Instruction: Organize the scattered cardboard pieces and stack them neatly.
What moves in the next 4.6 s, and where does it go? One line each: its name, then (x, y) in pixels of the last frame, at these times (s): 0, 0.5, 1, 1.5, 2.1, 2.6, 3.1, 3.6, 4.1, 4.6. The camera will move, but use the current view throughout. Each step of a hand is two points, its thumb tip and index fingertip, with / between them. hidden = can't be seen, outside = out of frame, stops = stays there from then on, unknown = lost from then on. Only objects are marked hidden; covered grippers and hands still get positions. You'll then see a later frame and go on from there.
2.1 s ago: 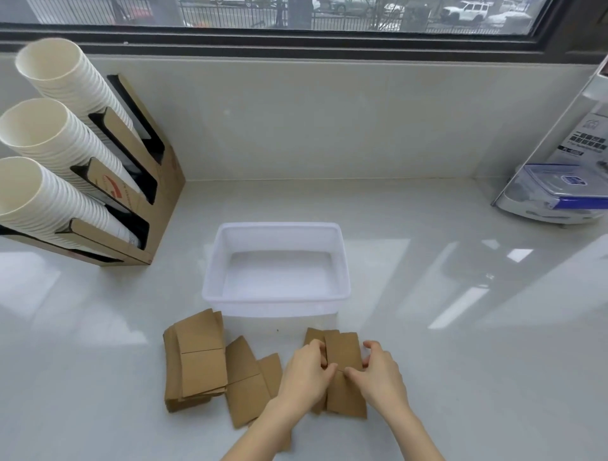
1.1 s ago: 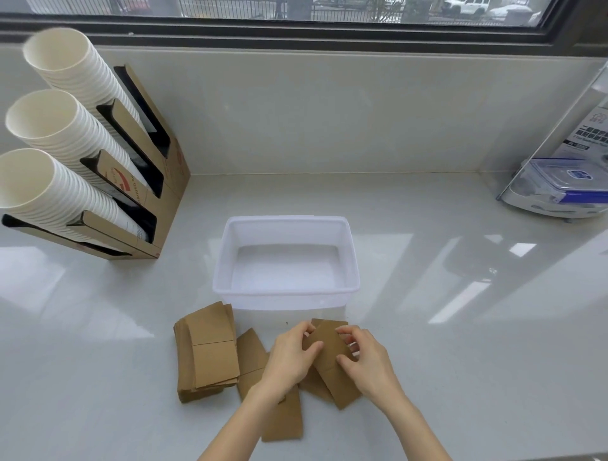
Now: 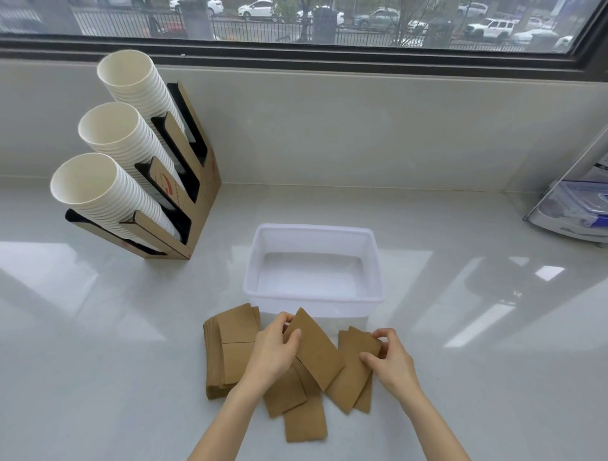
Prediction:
brown cardboard sleeve: (314, 348) (308, 336) (322, 354) hidden hidden hidden hidden hidden hidden hidden
brown cardboard sleeve: (353, 369) (375, 357) (339, 355) (322, 347) (304, 340) (297, 337) (288, 331) hidden hidden hidden
brown cardboard sleeve: (364, 392) (364, 392) (364, 392) (364, 392) (351, 367) (360, 351) (313, 362) (285, 354) (239, 332) (225, 332)
brown cardboard sleeve: (284, 388) (284, 388) (284, 388) (284, 388) (284, 388) (284, 388) (284, 388) (284, 388) (279, 386) (282, 372)
left hand: (298, 325)/(303, 324) (287, 315)/(297, 319) (311, 323)/(322, 327) (303, 328)/(310, 323) (286, 321)/(293, 316) (280, 318)/(288, 316) (280, 323)/(294, 328) (274, 318)/(283, 314) (224, 309)/(234, 305) (214, 311)/(224, 306)
right hand: (363, 352)/(368, 336) (373, 320)/(372, 314) (329, 322)/(325, 318) (357, 324)/(352, 319) (342, 362)/(382, 347) (379, 338)/(375, 325) (333, 332)/(326, 325) (324, 323)/(318, 321) (283, 370)/(297, 353) (280, 380)/(304, 352)

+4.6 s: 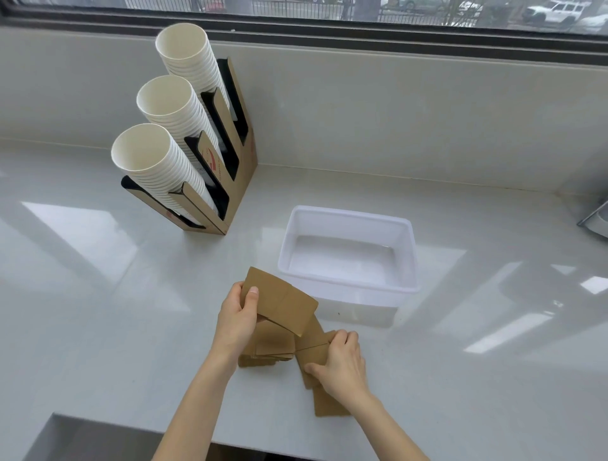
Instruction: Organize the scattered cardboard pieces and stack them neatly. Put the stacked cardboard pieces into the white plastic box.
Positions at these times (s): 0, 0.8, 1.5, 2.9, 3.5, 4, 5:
brown cardboard sleeve: (313, 350) (361, 318) (322, 318) (293, 305) (293, 308) hidden hidden
brown cardboard sleeve: (329, 397) (329, 397) (329, 397) (357, 335) (338, 317) (329, 315) (365, 333)
left hand: (252, 284)/(261, 281) (255, 289)/(264, 286) (280, 299)/(299, 301) (266, 293)/(268, 287) (281, 299)/(291, 298) (301, 296)/(315, 304) (334, 328)/(340, 315)
right hand: (307, 358)/(332, 335) (385, 319)/(376, 303) (342, 311)/(342, 298) (352, 349)/(367, 320) (338, 339)/(347, 300) (329, 333)/(333, 289) (394, 343)/(388, 323)

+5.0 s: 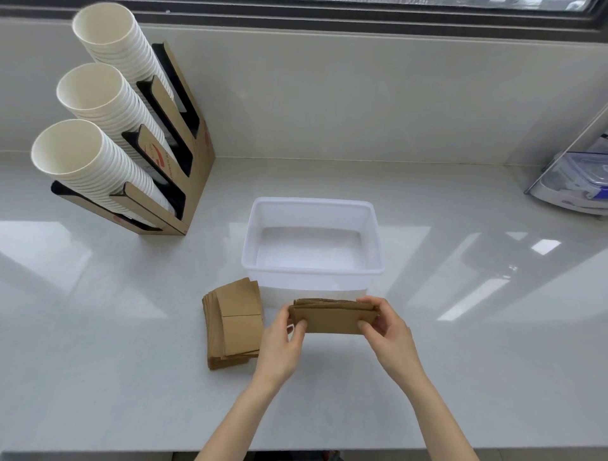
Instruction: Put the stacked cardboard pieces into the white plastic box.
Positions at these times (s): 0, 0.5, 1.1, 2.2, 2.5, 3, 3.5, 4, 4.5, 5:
thick stack of brown cardboard sleeves: (234, 322) (234, 322) (234, 322) (234, 322) (234, 322) (228, 317) (218, 321) (219, 324) (222, 320) (259, 310)
brown cardboard sleeve: (333, 319) (333, 331) (325, 311) (234, 310) (235, 310) (232, 308) hidden hidden hidden hidden
left hand: (304, 318)/(309, 305) (301, 333)/(304, 316) (294, 296)/(297, 288) (224, 275)/(228, 269) (226, 275)/(230, 270) (224, 285)/(203, 277) (225, 295)/(215, 291) (230, 303)/(230, 297) (228, 296)/(225, 291) (252, 302)/(248, 286)
right hand: (363, 325)/(355, 307) (361, 333)/(351, 314) (348, 317)/(344, 302) (257, 323)/(259, 324) (249, 327)/(259, 316) (246, 324)/(250, 299) (230, 331)/(232, 297) (236, 337)/(232, 301) (240, 335)/(262, 302) (280, 335)/(299, 299)

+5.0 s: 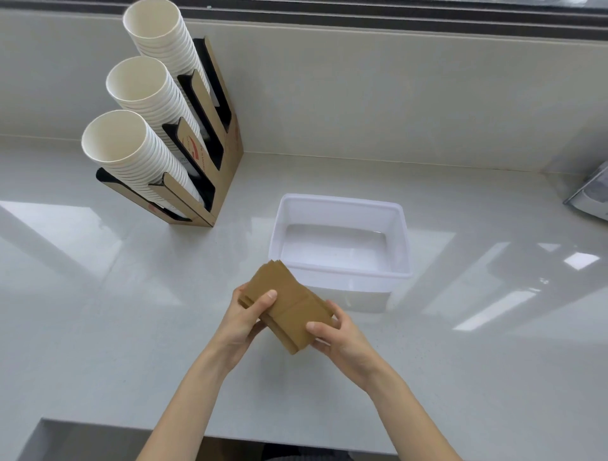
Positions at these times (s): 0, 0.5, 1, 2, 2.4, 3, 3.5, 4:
thick stack of brown cardboard sleeves: (287, 306) (333, 311) (338, 319) (341, 319) (345, 324) (341, 297) (327, 254) (321, 227)
left hand: (280, 297)/(274, 281) (318, 341)/(307, 295) (335, 346)/(305, 283) (322, 343)/(326, 296) (322, 339)/(319, 298) (315, 292)/(317, 270) (304, 241)/(312, 226) (311, 202)/(313, 191)
right hand: (305, 332)/(323, 298) (356, 333)/(366, 280) (356, 347)/(374, 291) (354, 342)/(365, 296) (354, 350)/(361, 307) (352, 309)/(358, 275) (342, 262)/(352, 242) (320, 222)/(320, 221)

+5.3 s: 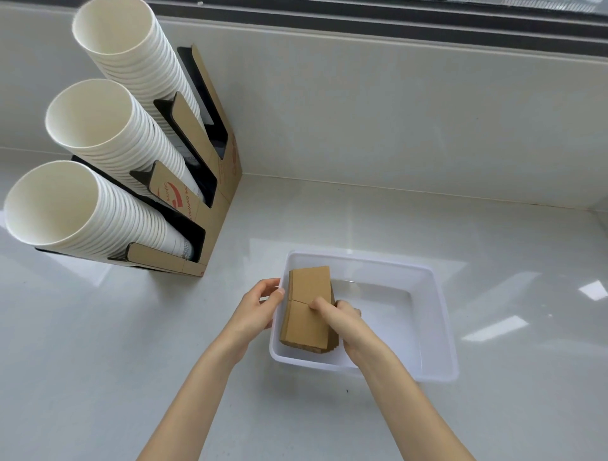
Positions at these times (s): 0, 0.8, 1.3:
left hand: (280, 284)/(283, 277) (281, 288)/(283, 279) (297, 282)/(283, 258)
right hand: (312, 299)/(320, 309) (304, 290)/(310, 299) (326, 305)/(339, 285)

